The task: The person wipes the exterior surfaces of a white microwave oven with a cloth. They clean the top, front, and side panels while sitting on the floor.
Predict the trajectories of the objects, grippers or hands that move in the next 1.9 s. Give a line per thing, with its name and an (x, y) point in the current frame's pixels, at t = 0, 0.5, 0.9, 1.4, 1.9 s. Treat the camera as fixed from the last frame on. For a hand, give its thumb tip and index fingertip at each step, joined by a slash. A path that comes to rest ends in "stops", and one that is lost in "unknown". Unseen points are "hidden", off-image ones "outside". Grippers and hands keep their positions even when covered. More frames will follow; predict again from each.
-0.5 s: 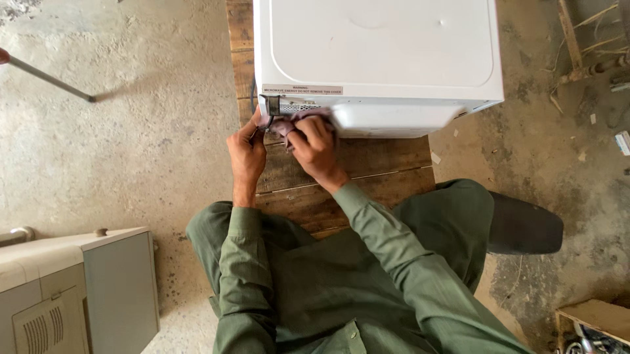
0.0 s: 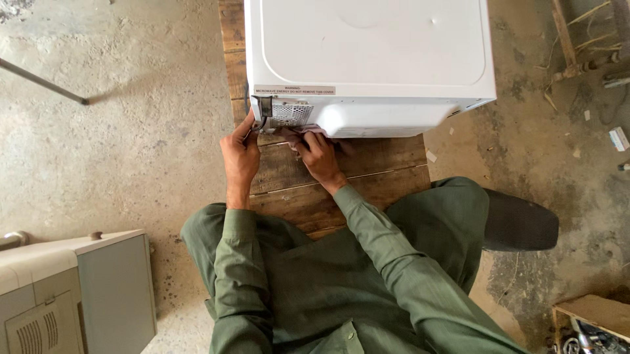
purple cleaning cloth: (303, 136) (317, 120) (306, 132) (295, 143) (338, 142)
black microwave power cord: (260, 125) (259, 126) (261, 122) (241, 125) (240, 126)
left hand: (254, 131)/(253, 107) (253, 129)/(252, 106) (252, 128)/(240, 106) (275, 145)/(280, 150) (253, 131)/(264, 134)
right hand: (295, 142)/(296, 138) (292, 127)/(297, 124) (304, 145)/(300, 139) (292, 156)/(296, 139) (343, 141)/(338, 131)

